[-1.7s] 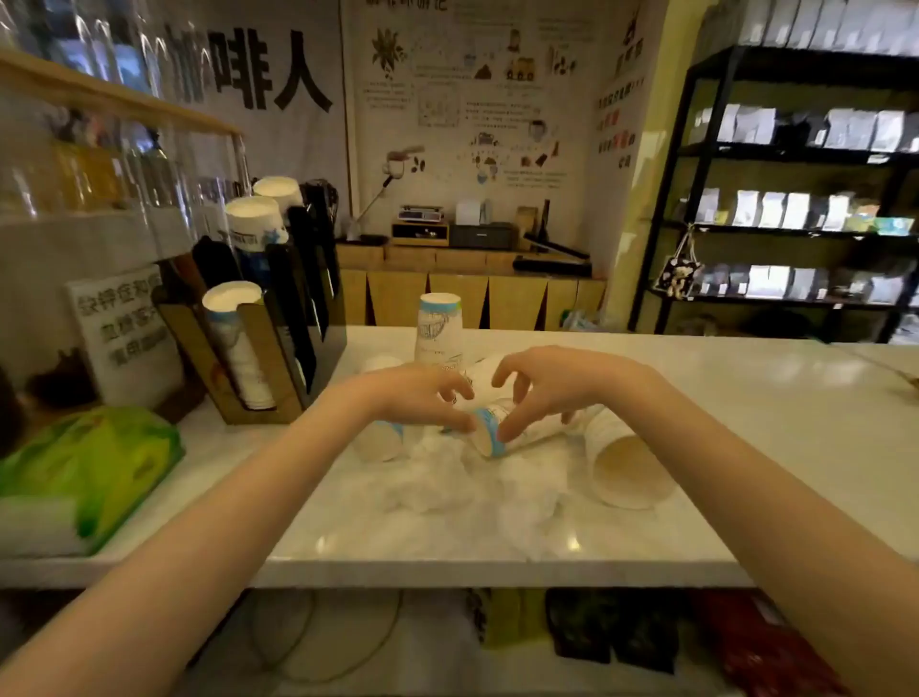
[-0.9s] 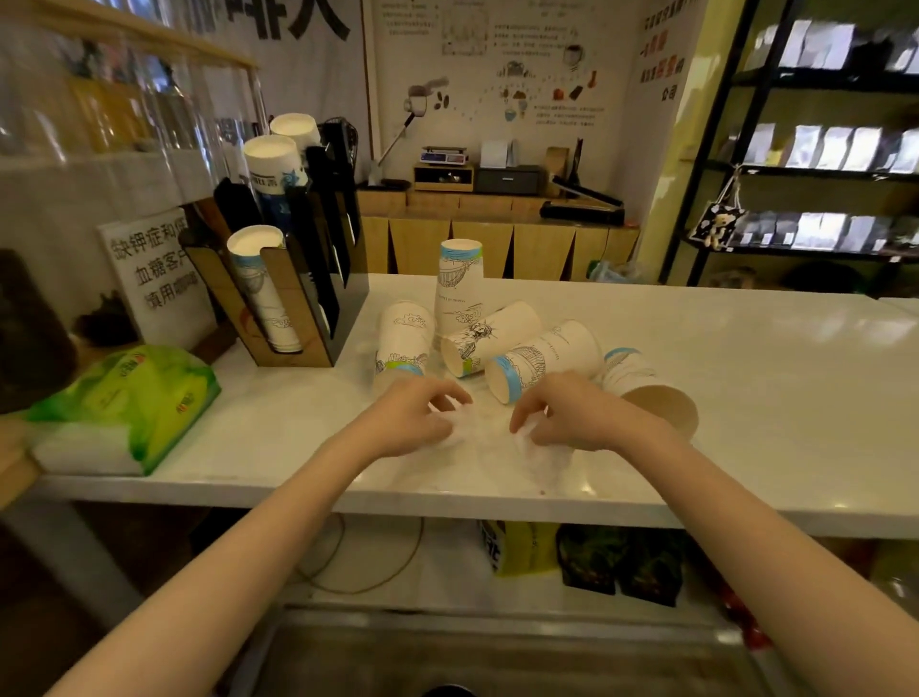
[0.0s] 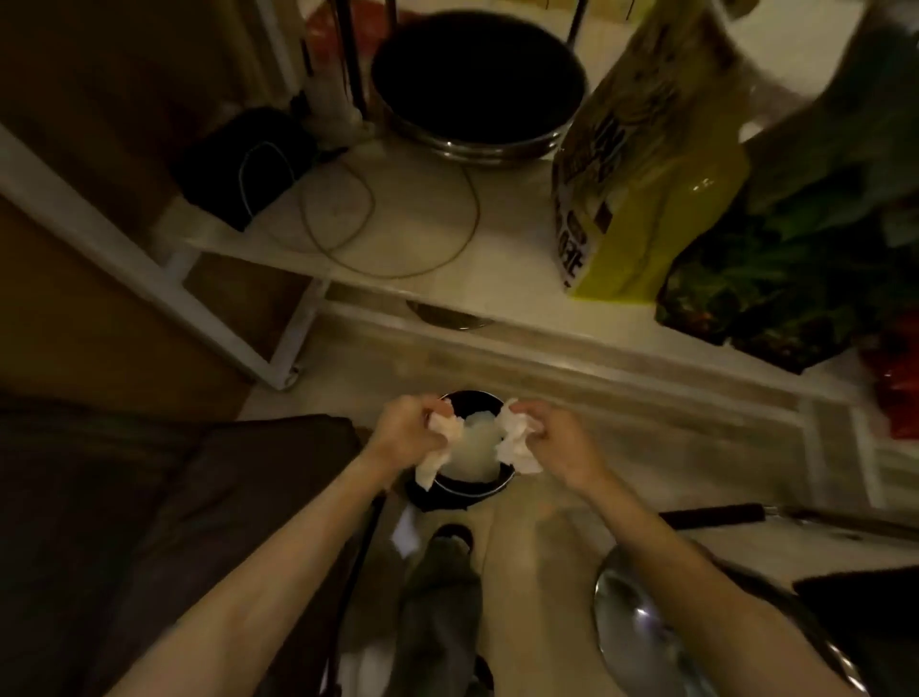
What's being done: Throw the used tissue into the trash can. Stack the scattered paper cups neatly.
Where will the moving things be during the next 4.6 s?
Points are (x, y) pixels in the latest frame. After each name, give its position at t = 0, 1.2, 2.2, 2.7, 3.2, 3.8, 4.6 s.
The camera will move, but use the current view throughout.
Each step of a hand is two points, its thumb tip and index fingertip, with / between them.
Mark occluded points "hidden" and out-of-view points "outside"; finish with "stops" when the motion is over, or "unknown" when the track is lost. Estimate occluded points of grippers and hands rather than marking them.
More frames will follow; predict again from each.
left hand: (444, 444)/(449, 418) (475, 434)/(471, 389) unknown
right hand: (537, 436)/(513, 409) (492, 428)/(500, 387) unknown

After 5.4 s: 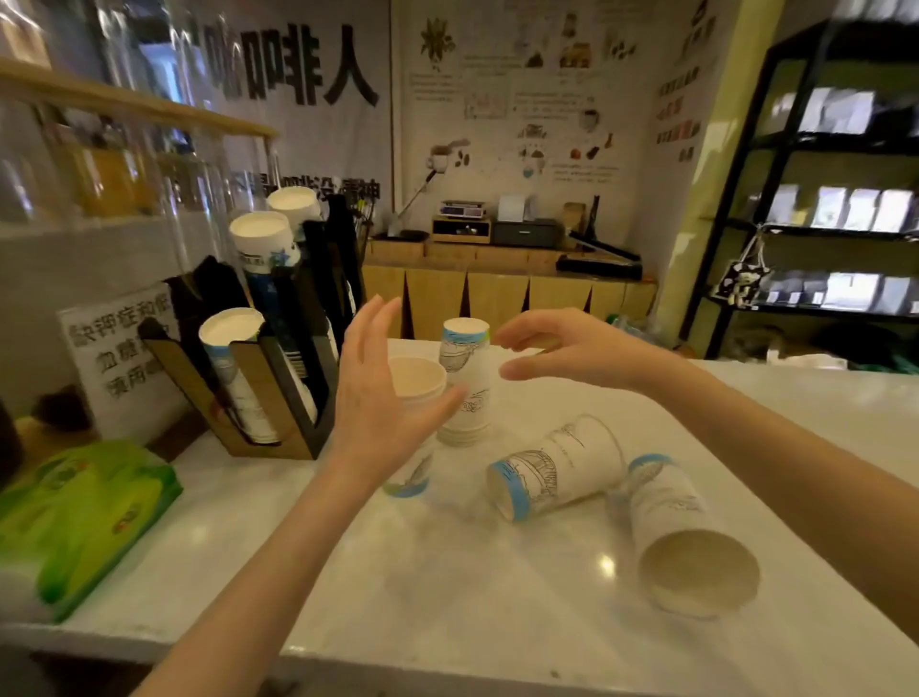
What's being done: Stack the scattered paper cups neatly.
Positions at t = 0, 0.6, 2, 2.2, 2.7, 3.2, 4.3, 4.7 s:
white printed paper cup with blue-green base: (414, 435) (414, 435) (414, 435) (414, 435) (407, 431) (423, 404) (495, 257) (468, 334)
white paper cup with bridge drawing: (556, 469) (563, 476) (402, 355) (405, 371) hidden hidden hidden hidden
white printed paper cup with blue base: (685, 535) (687, 540) (501, 212) (436, 258) (403, 368) hidden hidden hidden
left hand: (466, 382)/(399, 292) (624, 486)/(588, 406) (428, 374)/(365, 298) (426, 385)/(382, 330) (419, 399)/(366, 333) (429, 346)/(406, 317) (493, 327)/(444, 296) (475, 379)/(439, 372)
right hand: (495, 371)/(484, 339) (723, 550)/(649, 455) (499, 194)/(539, 144) (427, 248)/(465, 184) (391, 387)/(409, 330) (426, 438)/(420, 376) (483, 222)/(505, 183) (449, 314)/(461, 277)

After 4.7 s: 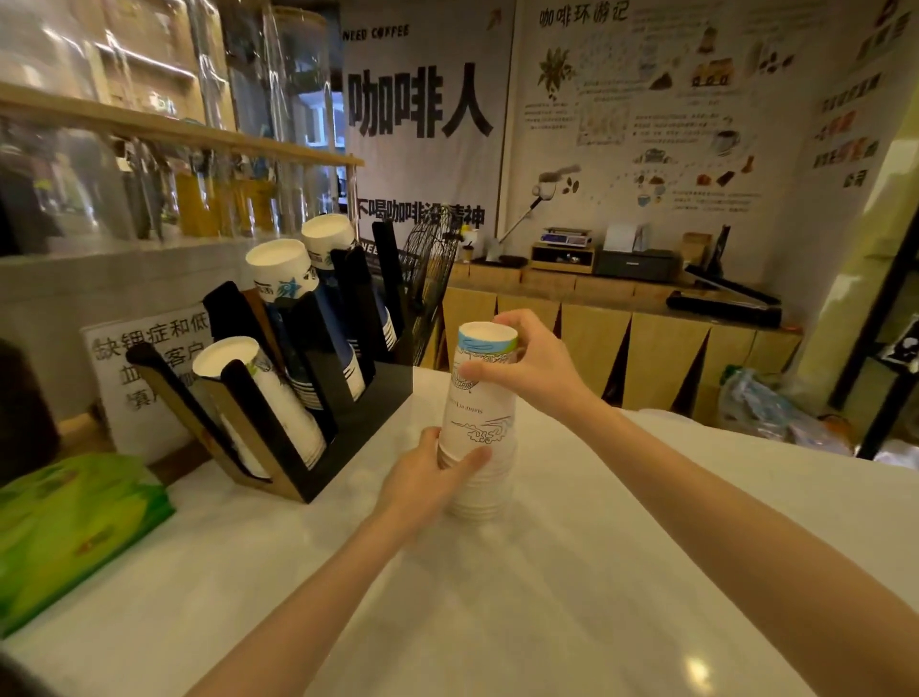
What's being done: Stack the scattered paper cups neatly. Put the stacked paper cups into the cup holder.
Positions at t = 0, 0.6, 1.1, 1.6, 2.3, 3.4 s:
white printed paper cup with blue-green base: (481, 392) (479, 412) (475, 402) (293, 191) (137, 214) (199, 338)
stack of white printed paper cups: (475, 492) (490, 502) (474, 496) (146, 315) outside (60, 398)
left hand: (488, 448)/(455, 429) (493, 479)/(457, 425) (480, 473)/(462, 424) (307, 299)/(298, 233) (154, 314)/(178, 265) (208, 360)/(212, 313)
right hand: (459, 367)/(487, 322) (490, 392)/(504, 373) (479, 438)/(483, 425) (317, 257)/(326, 244) (170, 251)/(207, 261) (283, 356)/(283, 377)

